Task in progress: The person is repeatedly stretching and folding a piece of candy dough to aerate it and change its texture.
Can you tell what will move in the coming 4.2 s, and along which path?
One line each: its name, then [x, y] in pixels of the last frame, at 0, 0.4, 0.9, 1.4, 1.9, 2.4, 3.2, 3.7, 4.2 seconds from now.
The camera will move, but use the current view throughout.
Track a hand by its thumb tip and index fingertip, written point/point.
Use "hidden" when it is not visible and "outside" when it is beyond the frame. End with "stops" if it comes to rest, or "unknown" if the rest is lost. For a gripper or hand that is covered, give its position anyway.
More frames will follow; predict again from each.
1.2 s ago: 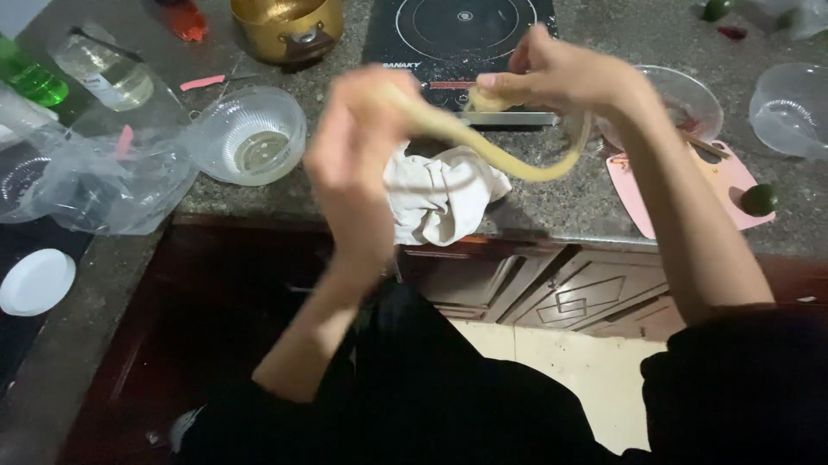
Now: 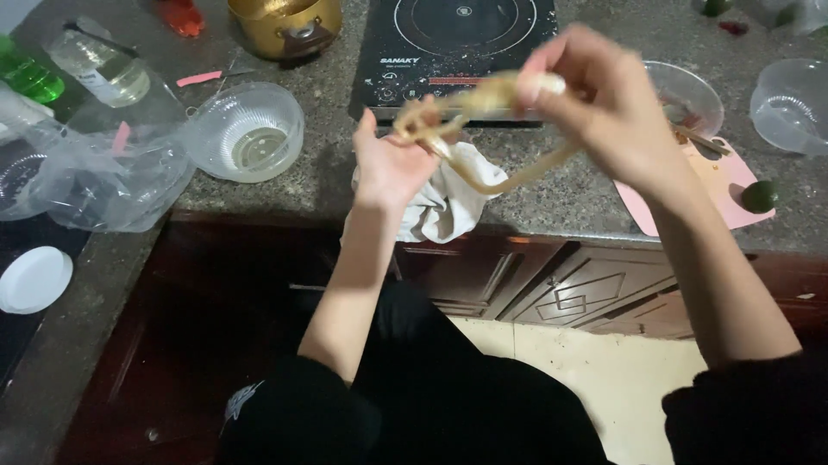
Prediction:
pale golden candy dough: [485, 106] [487, 124] [454, 110] [437, 96] [450, 122] [515, 175] [531, 163] [541, 203] [538, 144]
left hand: [366, 110]/[416, 103] [414, 102]/[457, 108] [360, 17]/[409, 27] [340, 24]/[355, 1] [318, 51]/[329, 43] [462, 53]/[486, 62] [598, 243]/[594, 216] [593, 315]/[556, 297] [514, 162]/[517, 171]
right hand: [517, 91]/[520, 90] [484, 113]/[504, 97] [486, 192]/[502, 174] [538, 158]/[534, 122] [550, 152]/[552, 151] [611, 77]/[584, 79] [532, 105]/[483, 129] [536, 98]/[539, 100] [585, 63]/[571, 40]

